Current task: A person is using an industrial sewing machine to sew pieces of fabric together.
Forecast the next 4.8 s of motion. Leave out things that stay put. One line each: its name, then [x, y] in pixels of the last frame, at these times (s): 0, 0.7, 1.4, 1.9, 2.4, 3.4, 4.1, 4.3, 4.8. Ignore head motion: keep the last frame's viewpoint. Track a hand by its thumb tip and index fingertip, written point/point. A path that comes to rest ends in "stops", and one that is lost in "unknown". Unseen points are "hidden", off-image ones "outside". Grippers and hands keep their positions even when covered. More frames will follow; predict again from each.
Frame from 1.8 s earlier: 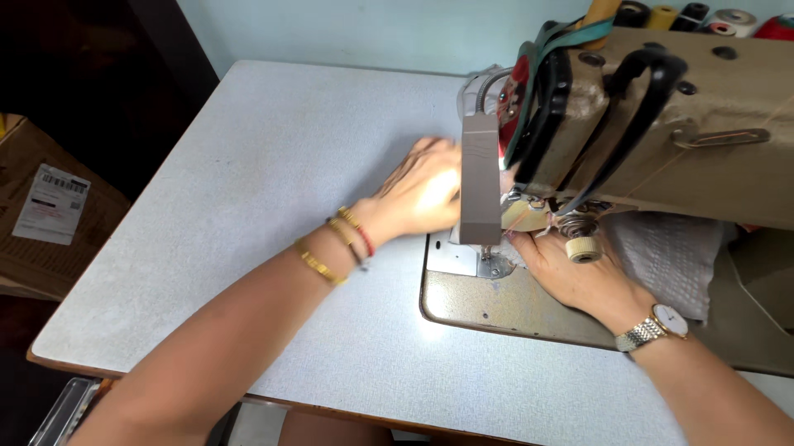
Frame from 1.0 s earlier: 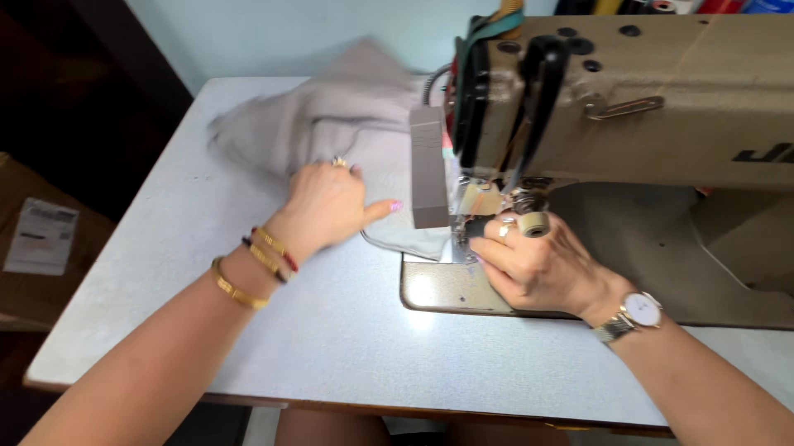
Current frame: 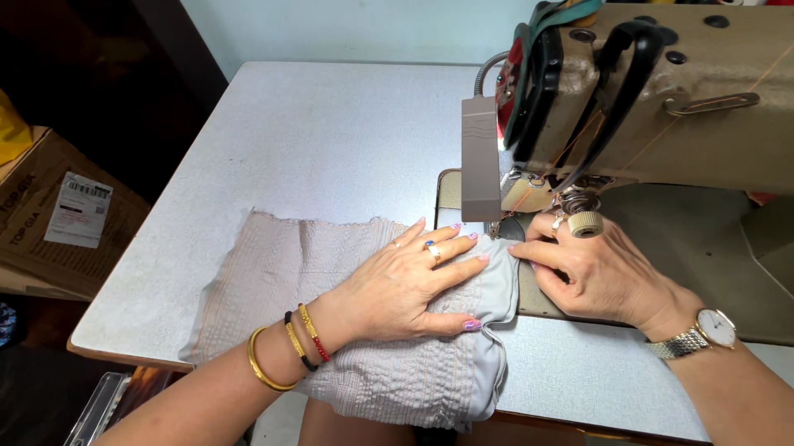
gray shirred fabric piece: [341, 310] [349, 307] [353, 296] [359, 306] [360, 301] [370, 296] [374, 298] [374, 291] [379, 282]
left hand: [472, 328]/[487, 263] [477, 322]/[499, 265] [481, 295]/[506, 250] [489, 344]/[504, 289] [487, 335]/[506, 287] [493, 305]/[513, 246] [489, 307]/[503, 278] [486, 292]/[502, 264] [487, 296]/[499, 254]
right hand: [542, 254]/[515, 253] [550, 249]/[522, 249] [558, 237]/[520, 220] [533, 281]/[508, 276] [539, 277]/[507, 266] [549, 257]/[517, 242] [544, 264]/[514, 250] [552, 263]/[512, 239] [539, 260]/[510, 244]

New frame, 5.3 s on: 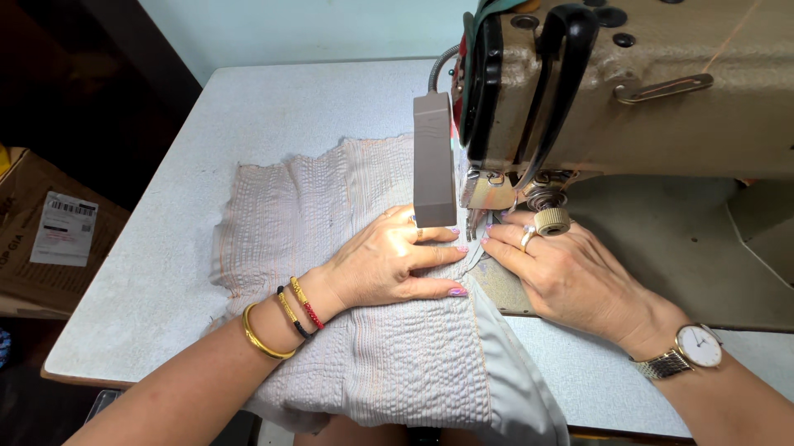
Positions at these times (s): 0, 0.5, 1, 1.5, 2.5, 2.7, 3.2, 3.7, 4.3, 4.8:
gray shirred fabric piece: [347, 287] [351, 279] [356, 276] [355, 269] [349, 253] [346, 254] [348, 251] [349, 246] [355, 231] [357, 212]
left hand: [458, 295]/[463, 255] [460, 267]/[455, 232] [463, 298]/[468, 267] [462, 288]/[467, 254] [450, 248]/[458, 223] [461, 264]/[459, 234] [483, 355]/[481, 287] [483, 332]/[461, 247] [486, 295]/[465, 222] [487, 268]/[482, 191]
right hand: [514, 255]/[485, 241] [529, 256]/[489, 241] [524, 272]/[486, 265] [522, 262]/[484, 254] [517, 260]/[485, 246] [518, 265]/[487, 255] [526, 260]/[514, 265] [541, 249]/[497, 233] [542, 246]/[497, 210] [545, 233]/[505, 220]

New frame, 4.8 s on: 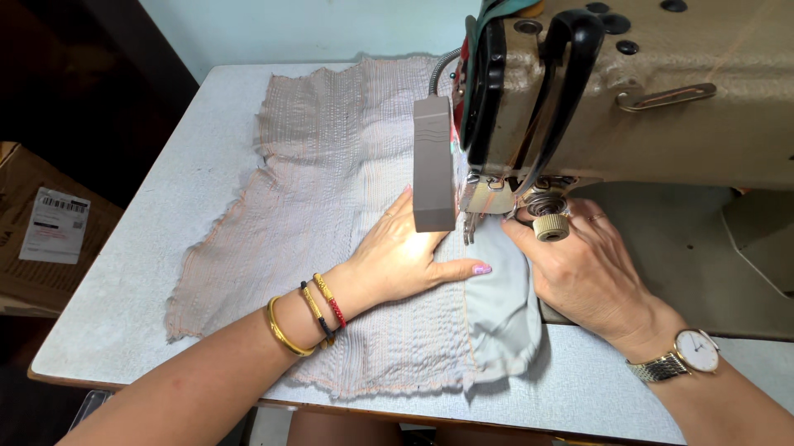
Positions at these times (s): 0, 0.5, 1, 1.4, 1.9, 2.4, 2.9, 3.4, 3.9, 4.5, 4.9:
gray shirred fabric piece: [354, 213] [359, 193] [359, 193] [360, 186] [362, 176] [361, 163] [361, 149] [357, 144] [300, 203] [404, 366] [534, 370]
left hand: [484, 271]/[480, 194] [487, 261]/[477, 189] [472, 315]/[452, 233] [467, 326]/[454, 229] [468, 303]/[466, 218] [465, 273]/[469, 187] [466, 252]/[464, 173] [425, 171]/[426, 129] [377, 225]/[327, 183] [395, 296]/[365, 291] [443, 320]/[452, 256]
right hand: [542, 237]/[503, 223] [537, 251]/[497, 250] [511, 302]/[498, 297] [505, 297]/[519, 305] [518, 272]/[500, 268] [529, 251]/[500, 238] [532, 241]/[495, 215] [536, 238]/[496, 207] [474, 312]/[433, 295] [515, 383]/[535, 398] [606, 319]/[603, 320]

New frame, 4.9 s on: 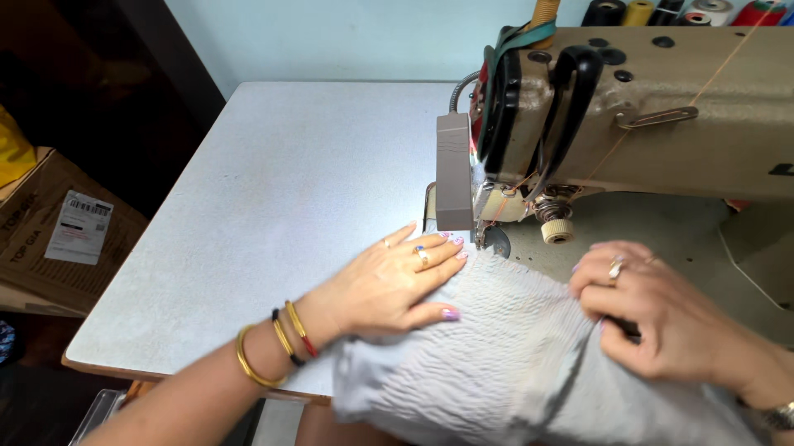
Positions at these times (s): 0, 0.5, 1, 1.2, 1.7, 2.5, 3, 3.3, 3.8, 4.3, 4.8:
gray shirred fabric piece: [540, 365] [586, 359] [588, 353] [589, 344] [586, 328] [583, 329] [589, 332] [595, 326] [601, 319] [601, 313] [596, 311]
left hand: [455, 316]/[464, 258] [502, 324]/[474, 259] [503, 320]/[470, 252] [501, 311]/[468, 244] [501, 284]/[470, 219] [495, 249]/[479, 184] [494, 335]/[460, 261] [495, 338]/[456, 252] [508, 320]/[456, 232] [504, 288]/[466, 196] [484, 268]/[463, 229]
right hand: [608, 320]/[605, 320] [627, 255]/[631, 256] [626, 247]/[624, 246] [625, 234]/[614, 223] [622, 197]/[625, 218] [545, 250]/[537, 226] [523, 308]/[514, 255] [522, 303]/[513, 252] [523, 274]/[511, 227] [524, 243]/[527, 232] [506, 260]/[514, 240]

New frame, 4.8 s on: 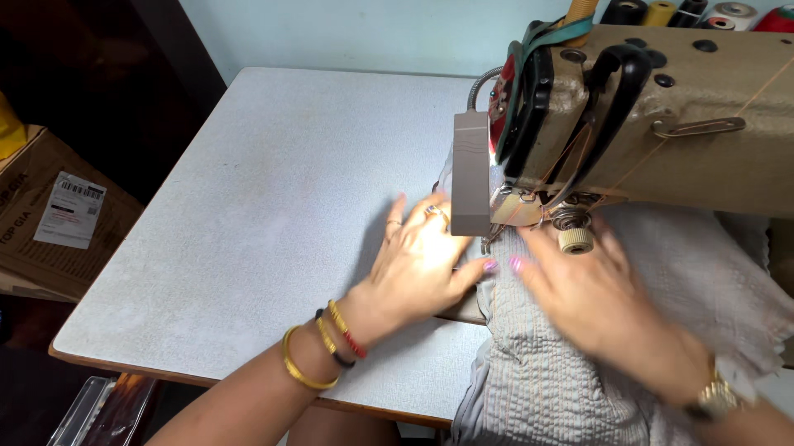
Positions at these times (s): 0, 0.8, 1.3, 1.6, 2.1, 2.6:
gray shirred fabric piece: [608, 322] [607, 320] [608, 310] [607, 306] [606, 311] [599, 318]
left hand: [493, 273]/[472, 231] [484, 282]/[466, 246] [480, 254]/[470, 224] [470, 241]/[470, 207] [485, 322]/[484, 298] [472, 310]/[467, 281]
right hand: [516, 265]/[523, 244] [511, 290]/[509, 235] [499, 248]/[504, 219] [502, 242]/[510, 226] [505, 267]/[498, 233] [509, 285]/[496, 255]

